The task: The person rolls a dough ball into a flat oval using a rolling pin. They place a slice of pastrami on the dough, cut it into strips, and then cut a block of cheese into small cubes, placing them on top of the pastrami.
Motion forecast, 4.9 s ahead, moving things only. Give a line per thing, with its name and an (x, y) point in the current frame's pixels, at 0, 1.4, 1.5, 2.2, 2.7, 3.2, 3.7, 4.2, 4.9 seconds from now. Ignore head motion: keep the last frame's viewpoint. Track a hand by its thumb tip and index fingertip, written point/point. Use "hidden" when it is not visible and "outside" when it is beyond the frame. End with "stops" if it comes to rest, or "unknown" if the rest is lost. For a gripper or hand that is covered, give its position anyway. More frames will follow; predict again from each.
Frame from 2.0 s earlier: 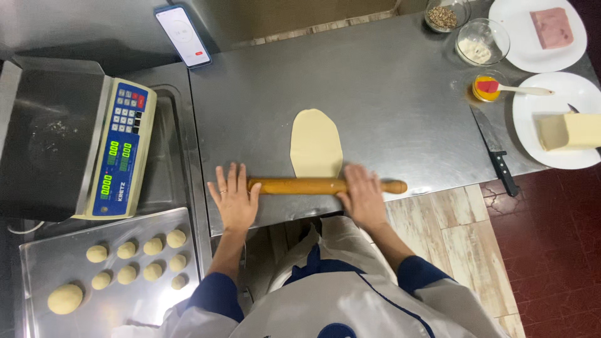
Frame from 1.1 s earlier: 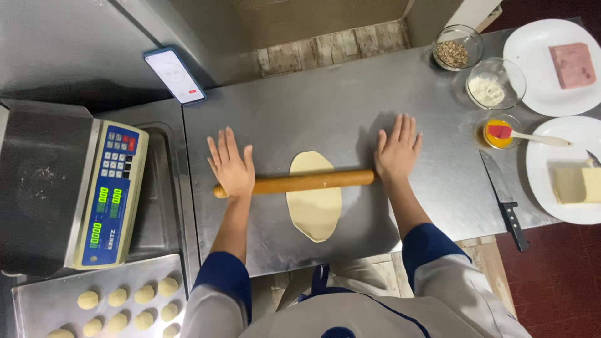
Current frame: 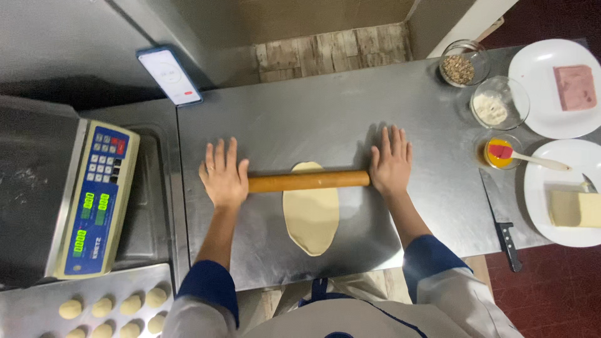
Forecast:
wooden rolling pin: (302, 181) (300, 155) (302, 160) (294, 227) (380, 206) (434, 194) (423, 228) stops
flattened dough sheet: (311, 208) (311, 208) (311, 208) (311, 208) (312, 204) (312, 200) (314, 206) (319, 236) (311, 194)
left hand: (248, 160)/(235, 140) (249, 130)/(232, 118) (253, 139)/(235, 123) (244, 205)/(240, 188) (287, 174)/(289, 164) (300, 158)/(293, 151) (310, 167)/(309, 166) (325, 227)/(312, 207) (273, 205)/(284, 197)
right hand: (372, 148)/(384, 129) (367, 116)/(385, 99) (369, 125)/(383, 108) (341, 223)/(349, 196) (398, 222)/(418, 207) (434, 222)/(456, 212) (383, 213)/(395, 189) (312, 226)/(317, 220) (349, 198)/(344, 194)

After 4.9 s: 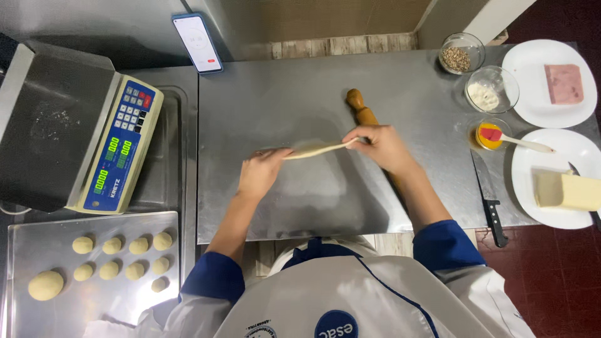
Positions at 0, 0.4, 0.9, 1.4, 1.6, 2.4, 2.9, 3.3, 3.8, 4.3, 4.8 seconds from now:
wooden rolling pin: (387, 161) (387, 161) (379, 171) (312, 176) (314, 171) (320, 192) (315, 208) (316, 188) (318, 140) (310, 169) (312, 130)
flattened dough sheet: (315, 150) (315, 175) stops
left hand: (279, 157)/(290, 149) (298, 194)/(302, 188) (281, 189)/(280, 179) (262, 168)/(259, 157) (258, 150)/(253, 140) (271, 187)/(262, 165) (268, 207)/(261, 189) (269, 201)/(260, 182) (270, 123)/(256, 101) (266, 191)/(256, 167) (259, 101)/(239, 85)
right hand: (348, 147)/(344, 142) (352, 183)/(347, 184) (383, 195)/(402, 180) (341, 186)/(338, 165) (354, 147)/(363, 142) (367, 194)/(376, 174) (360, 221)/(366, 201) (368, 191)/(376, 173) (383, 119)/(401, 106) (377, 186)/(387, 166) (369, 99)/(389, 83)

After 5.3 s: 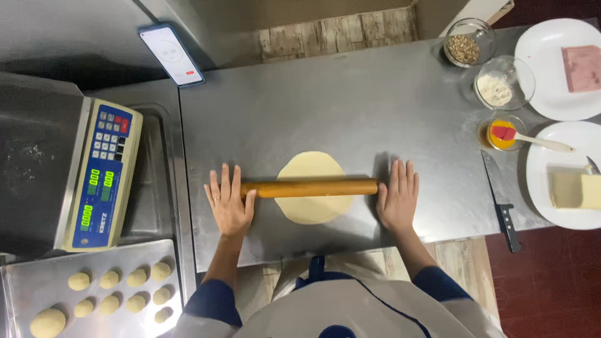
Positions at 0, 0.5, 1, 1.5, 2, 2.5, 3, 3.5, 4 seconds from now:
wooden rolling pin: (312, 188) (311, 212) (312, 236) (367, 191) (431, 168) stops
flattened dough sheet: (315, 188) (315, 188) (315, 188) (315, 188) (315, 187) (314, 190) (323, 206) (336, 192) (311, 160)
left hand: (256, 190)/(238, 168) (254, 181)/(245, 163) (281, 237)/(260, 208) (269, 196)/(265, 190) (278, 187)/(274, 185) (281, 184)/(276, 184) (312, 199)/(301, 187) (323, 198)/(310, 201) (303, 178)/(308, 176)
right hand: (381, 184)/(394, 163) (353, 175)/(363, 155) (346, 230)/(355, 203) (392, 223)/(409, 205) (436, 207)/(460, 197) (336, 191)/(326, 177) (309, 199)/(305, 193) (335, 189)/(327, 182) (328, 182)/(325, 178)

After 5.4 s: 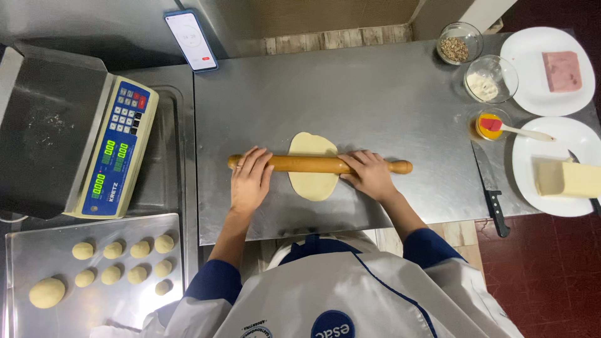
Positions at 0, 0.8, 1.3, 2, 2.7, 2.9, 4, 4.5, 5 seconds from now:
wooden rolling pin: (320, 164) (324, 172) (323, 202) (318, 181) (316, 127) (317, 141) (320, 130) (316, 149) (316, 196)
left hand: (273, 165)/(272, 155) (281, 154)/(267, 135) (278, 201)/(271, 180) (270, 188)/(262, 169) (271, 107)/(254, 83) (278, 147)/(263, 117) (271, 122)/(260, 100) (275, 120)/(260, 104) (267, 212)/(260, 192)
right hand: (341, 177)/(339, 157) (362, 152)/(377, 132) (363, 212)/(378, 192) (363, 191)/(371, 167) (381, 94)/(392, 77) (375, 129)/(383, 110) (378, 119)/(387, 98) (349, 115)/(358, 99) (353, 213)/(360, 202)

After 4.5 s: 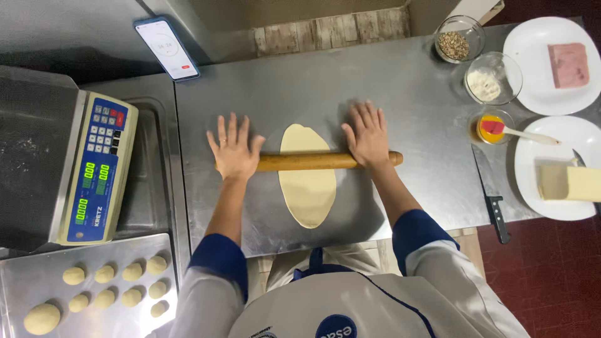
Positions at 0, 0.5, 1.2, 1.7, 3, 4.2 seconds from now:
wooden rolling pin: (309, 161) (310, 212) (362, 154) (393, 144) (421, 144) (421, 144)
left hand: (263, 135)/(246, 118) (260, 232)/(251, 213) (319, 226)/(316, 201) (320, 222)/(313, 194) (447, 198)/(452, 180) (469, 181)/(470, 166)
right hand: (342, 125)/(352, 107) (349, 228)/(357, 218) (376, 199)/(396, 186) (392, 187)/(414, 180) (585, 93)/(591, 88) (582, 54)/(590, 48)

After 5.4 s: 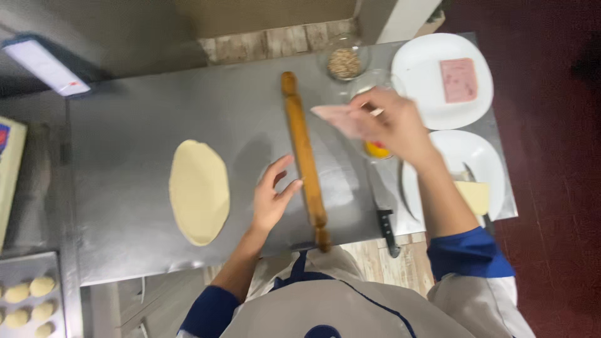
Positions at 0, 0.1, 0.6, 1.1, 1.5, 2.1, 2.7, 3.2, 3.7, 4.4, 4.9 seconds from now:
pink pastrami slice: (346, 121) (289, 150) (189, 193) (170, 195) (167, 197) (162, 203) (136, 204) (128, 206) (130, 205) (137, 202) (140, 201)
left hand: (301, 180)/(289, 156) (281, 186)/(265, 157) (182, 206)/(180, 200) (168, 197)/(169, 192) (170, 197)/(172, 194) (160, 207)/(155, 207) (144, 213)/(150, 204) (145, 212)/(151, 215) (145, 211)/(152, 213) (163, 222)/(156, 206) (164, 221)/(156, 206)
right hand: (355, 112)/(352, 106) (302, 140)/(295, 134) (198, 181)/(191, 170) (172, 191)/(164, 188) (165, 195)/(159, 192) (160, 202)/(156, 200) (135, 226)/(129, 223) (125, 234)/(125, 226) (132, 229)/(128, 225) (134, 224)/(131, 220) (141, 222)/(138, 227)

